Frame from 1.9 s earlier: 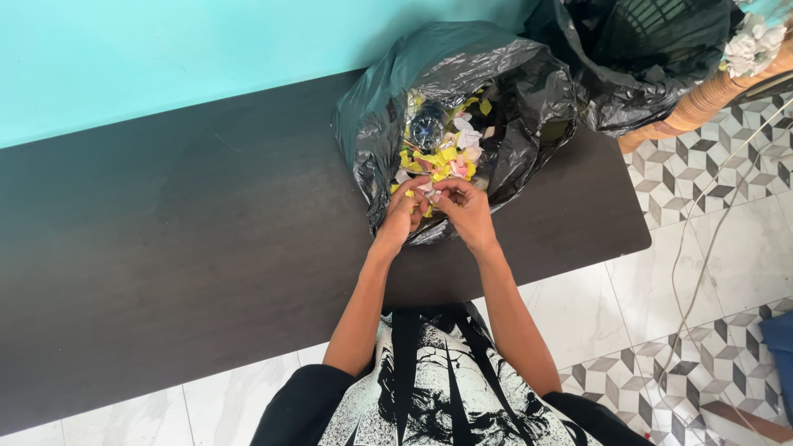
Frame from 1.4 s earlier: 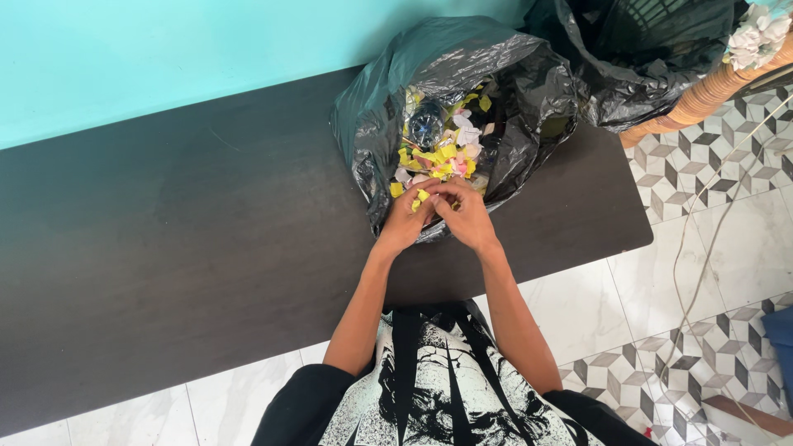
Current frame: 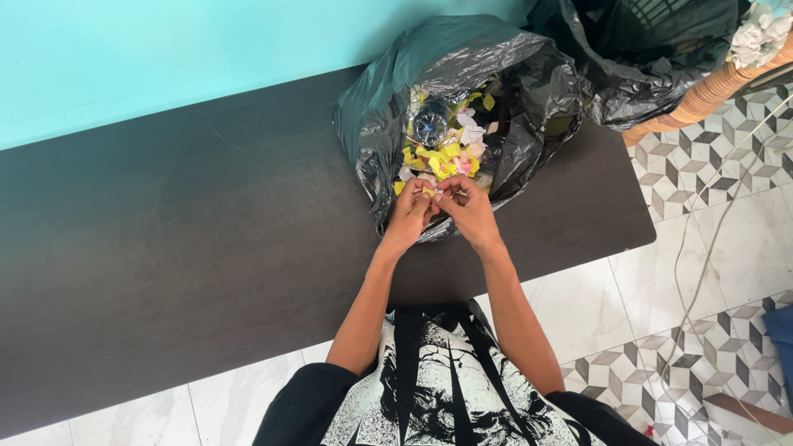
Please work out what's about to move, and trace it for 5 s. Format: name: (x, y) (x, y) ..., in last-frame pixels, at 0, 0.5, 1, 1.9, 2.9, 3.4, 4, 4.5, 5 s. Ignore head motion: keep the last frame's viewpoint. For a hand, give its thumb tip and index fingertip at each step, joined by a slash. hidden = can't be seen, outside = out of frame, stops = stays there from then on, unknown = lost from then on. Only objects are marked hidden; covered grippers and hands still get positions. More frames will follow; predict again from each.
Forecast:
yellow paper scrap: hidden hidden (409, 210) (430, 191) (426, 196) (431, 195) stops
left hand: (429, 194)/(432, 191) (421, 192)/(421, 184) (408, 198)/(414, 180) (424, 196)/(425, 188) (422, 198)/(424, 194) (429, 199)/(430, 194) (433, 202)/(425, 200) stops
right hand: (437, 197)/(439, 190) (457, 184)/(463, 178) (414, 220)/(419, 209) (433, 196)/(433, 191) (430, 199)/(429, 195) (436, 200)/(436, 191) (445, 193)/(448, 192) (440, 197)/(443, 195) (447, 190)/(452, 191)

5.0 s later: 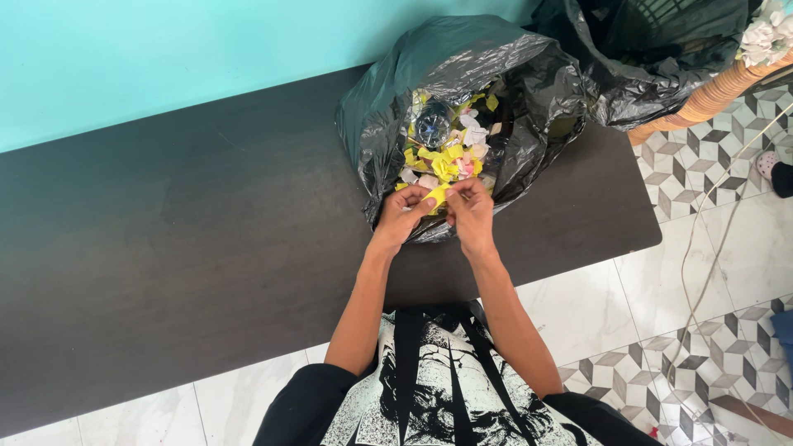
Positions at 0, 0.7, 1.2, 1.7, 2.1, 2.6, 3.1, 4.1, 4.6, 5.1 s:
yellow paper scrap: (439, 195) (453, 186) hidden hidden hidden hidden hidden hidden hidden hidden
pale pink paper scrap: hidden hidden (421, 199) (432, 197) (435, 197) (437, 191) (436, 192) (434, 194) (435, 190) (454, 169)
left hand: (433, 202)/(430, 202) (416, 206)/(418, 184) (421, 204)/(426, 185) (429, 197)/(419, 182) (431, 198)/(418, 188) (430, 198)/(420, 186) (433, 196)/(435, 193) (431, 194)/(429, 198) (432, 195)/(428, 199) (424, 203)/(425, 187)
right hand: (449, 190)/(454, 191) (463, 187)/(466, 182) (443, 196)/(445, 185) (434, 202)/(441, 190) (433, 201)/(441, 193) (440, 196)/(445, 194) (441, 196)/(442, 193) (436, 197)/(439, 198) (441, 193)/(441, 195) (454, 184)/(459, 168)

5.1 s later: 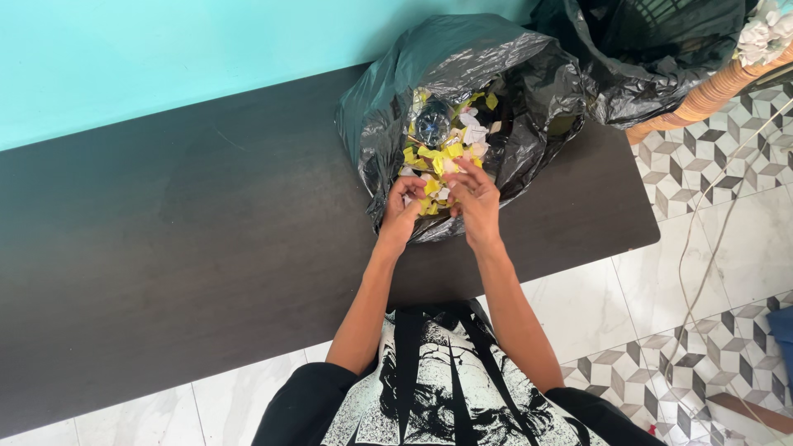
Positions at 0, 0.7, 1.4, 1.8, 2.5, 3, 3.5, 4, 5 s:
white paper scrap: (408, 198) (433, 188) (449, 191) (450, 195) (440, 203) (406, 207) (371, 230) (369, 242) (357, 230)
left hand: (422, 202)/(424, 186) (430, 195)/(432, 182) (439, 194)/(433, 189) (438, 194)/(433, 188) (431, 206)/(419, 202) (401, 215)/(390, 211) (363, 235)/(354, 228) (359, 248)/(355, 242) (352, 246)/(345, 237)
right hand: (453, 183)/(458, 166) (436, 195)/(441, 185) (452, 191)/(453, 190) (459, 202)/(460, 198) (449, 208)/(451, 202) (413, 214)/(416, 206) (383, 225)/(380, 222) (378, 233)/(376, 230) (364, 238)/(364, 231)

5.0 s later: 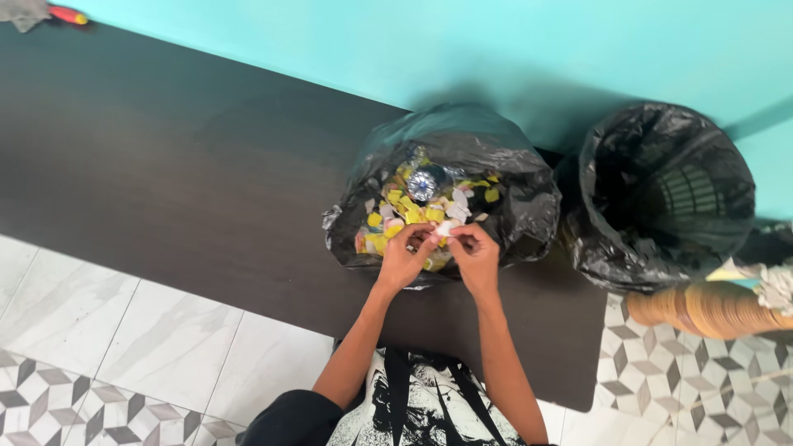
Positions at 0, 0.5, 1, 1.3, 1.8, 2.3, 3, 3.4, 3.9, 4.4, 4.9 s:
black trash bag with rubbish: (444, 198) (444, 198) (444, 198) (444, 198) (443, 197) (460, 192) (491, 181) (482, 202) (455, 220) stops
left hand: (435, 239)/(430, 229) (438, 238)/(436, 236) (417, 220)/(414, 216) (373, 213)/(358, 200) (335, 222)/(330, 219) (338, 199)/(344, 197) (332, 85)/(337, 37) (390, 86)/(384, 69) (492, 154)/(500, 145) (496, 207)/(507, 176) (494, 178)/(493, 153)
right hand: (449, 238)/(453, 232) (445, 241)/(447, 239) (455, 236)/(454, 223) (482, 233)/(481, 227) (521, 243)/(543, 242) (586, 211)/(584, 207) (729, 123)/(723, 130) (651, 164)/(639, 161) (488, 200)/(487, 184) (481, 179)/(494, 164) (511, 173)/(516, 166)

